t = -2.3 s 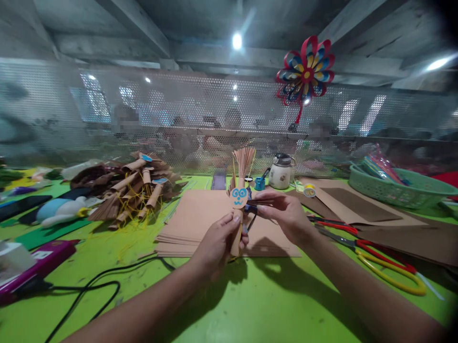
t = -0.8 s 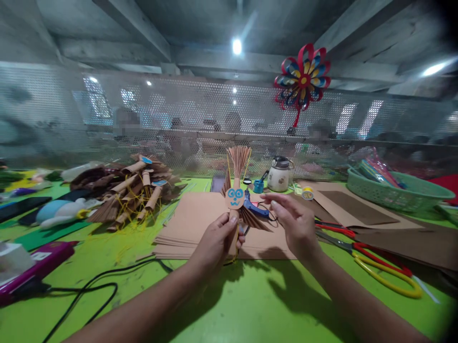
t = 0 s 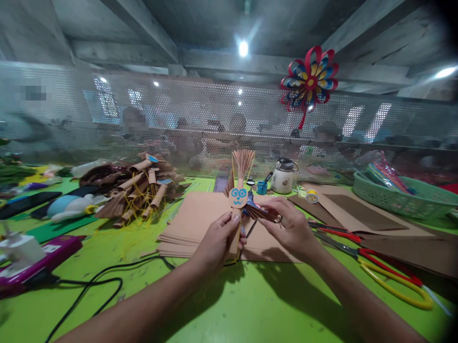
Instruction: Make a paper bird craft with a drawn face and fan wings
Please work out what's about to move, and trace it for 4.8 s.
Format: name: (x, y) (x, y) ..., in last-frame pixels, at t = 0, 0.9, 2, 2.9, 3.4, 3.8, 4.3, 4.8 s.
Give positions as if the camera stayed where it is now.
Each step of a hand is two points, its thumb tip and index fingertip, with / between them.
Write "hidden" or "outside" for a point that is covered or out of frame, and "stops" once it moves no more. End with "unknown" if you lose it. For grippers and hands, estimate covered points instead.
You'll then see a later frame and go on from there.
brown paper bird with blue face and fan wings: (238, 198) (232, 195) (242, 203) (244, 206) (245, 205) (221, 189) (220, 186) (236, 199)
blue hot glue gun: (256, 206) (256, 206) (256, 206) (256, 206) (256, 206) (251, 205) (258, 195) (281, 211)
right hand: (262, 220)/(258, 207) (256, 218)/(262, 237) (241, 239)/(233, 238) (247, 240)/(240, 244) (246, 235)/(233, 239) (257, 206)/(256, 208) (261, 206)/(260, 200) (284, 217)/(271, 227)

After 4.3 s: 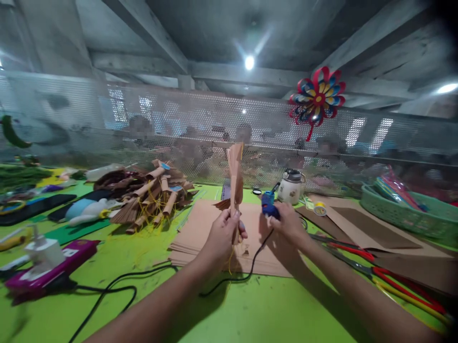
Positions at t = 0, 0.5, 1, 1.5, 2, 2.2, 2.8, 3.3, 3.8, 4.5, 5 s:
brown paper bird with blue face and fan wings: (235, 196) (250, 210) (256, 209) (256, 209) (255, 208) (256, 209) (256, 210) (256, 211) (256, 210) (236, 197) (244, 200)
blue hot glue gun: (270, 206) (299, 226) (301, 226) (300, 228) (302, 228) (302, 227) (299, 230) (296, 231) (297, 230) (267, 218) (255, 214)
left hand: (244, 212)/(240, 218) (256, 224)/(255, 230) (263, 229)/(259, 237) (263, 230)/(258, 238) (262, 229)/(257, 237) (263, 230)/(258, 237) (264, 229)/(258, 238) (263, 229)/(261, 236) (262, 229)/(259, 236) (242, 210)/(245, 210) (248, 215)/(246, 222)
right hand: (272, 217)/(270, 211) (300, 231)/(286, 240) (302, 231)/(292, 250) (301, 234)/(293, 250) (304, 234)/(299, 255) (303, 234)/(298, 253) (301, 236)/(293, 252) (298, 237)/(296, 260) (298, 235)/(296, 257) unknown

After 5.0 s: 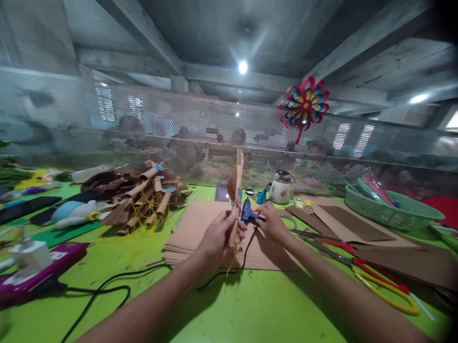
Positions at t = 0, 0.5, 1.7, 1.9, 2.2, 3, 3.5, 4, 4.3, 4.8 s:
brown paper bird with blue face and fan wings: (237, 198) (262, 210) (261, 213) (259, 211) (254, 210) (251, 210) (256, 210) (261, 214) stops
left hand: (241, 212)/(239, 219) (255, 233)/(251, 233) (247, 234)/(246, 233) (246, 231)/(245, 231) (245, 229)/(243, 228) (245, 228)/(243, 226) (249, 232)/(246, 230) (254, 235)/(251, 235) stops
right hand: (255, 215)/(255, 213) (288, 203)/(284, 199) (287, 210)/(288, 209) (284, 215)/(288, 212) (280, 224)/(281, 224) (273, 229)/(273, 219) (263, 227)/(268, 213) (269, 225)/(269, 221) (269, 228)/(266, 228) (267, 235)/(261, 233)

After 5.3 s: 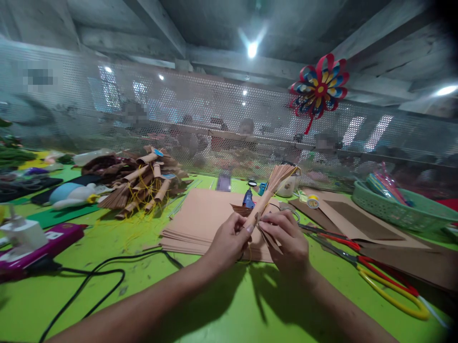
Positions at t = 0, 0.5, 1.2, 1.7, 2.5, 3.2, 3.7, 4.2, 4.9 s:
brown paper bird with blue face and fan wings: (260, 207) (259, 207) (255, 207) (255, 206) (257, 201) (250, 201) (251, 204) (254, 208) (257, 210)
left hand: (258, 226)/(249, 230) (258, 226)/(249, 231) (257, 224)/(248, 232) (256, 223)/(247, 230) (249, 220)/(251, 223) (253, 218)/(251, 220) (255, 221)/(249, 221) (258, 225)/(251, 223) (257, 229)/(258, 228)
right hand: (263, 229)/(257, 228) (263, 230)/(256, 226) (259, 229)/(251, 225) (258, 229)/(251, 222) (286, 210)/(280, 207) (279, 208)/(271, 211) (270, 221)/(262, 222) (276, 215)/(268, 216) (264, 218)/(265, 220)

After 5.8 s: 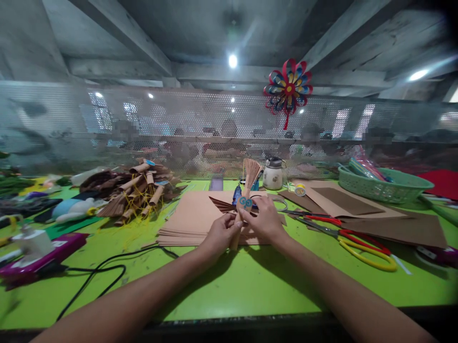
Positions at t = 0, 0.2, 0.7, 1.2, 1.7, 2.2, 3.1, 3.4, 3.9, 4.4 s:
brown paper bird with blue face and fan wings: (245, 203) (240, 200) (227, 193) (222, 189) (224, 190) (213, 185) (223, 187) (222, 186) (219, 182) (216, 181)
left hand: (245, 220)/(245, 220) (244, 217)/(245, 216) (232, 207)/(234, 206) (230, 203)/(233, 204) (235, 204)/(236, 208) (226, 196)/(227, 203) (234, 201)/(232, 208) (232, 199)/(230, 207) (229, 196)/(228, 203) (225, 191)/(225, 198)
right hand: (242, 209)/(248, 206) (245, 204)/(249, 200) (271, 191)/(268, 191) (226, 232)/(224, 236) (225, 230)/(227, 237) (222, 241)/(221, 258) (226, 234)/(226, 241) (225, 238)/(222, 246) (221, 242)/(222, 249) (218, 242)/(231, 253)

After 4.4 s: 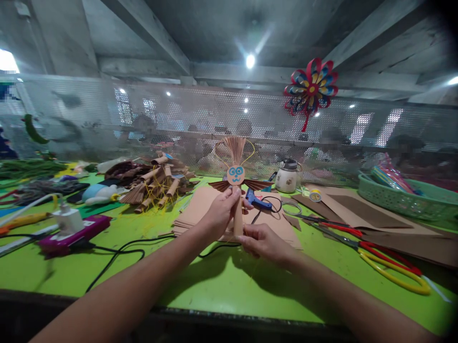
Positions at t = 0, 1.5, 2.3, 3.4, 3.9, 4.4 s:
brown paper bird with blue face and fan wings: (235, 176) (266, 180) (276, 174) (247, 181) (273, 199) (269, 199)
left hand: (244, 188)/(243, 195) (254, 208)/(252, 217) (256, 224)/(252, 231) (254, 197)/(253, 205) (271, 216)/(263, 227) (271, 215)/(261, 227)
right hand: (236, 237)/(246, 250) (254, 209)/(254, 211) (264, 201)/(264, 206) (263, 213)/(266, 213) (309, 170)/(300, 178) (306, 175)/(304, 180)

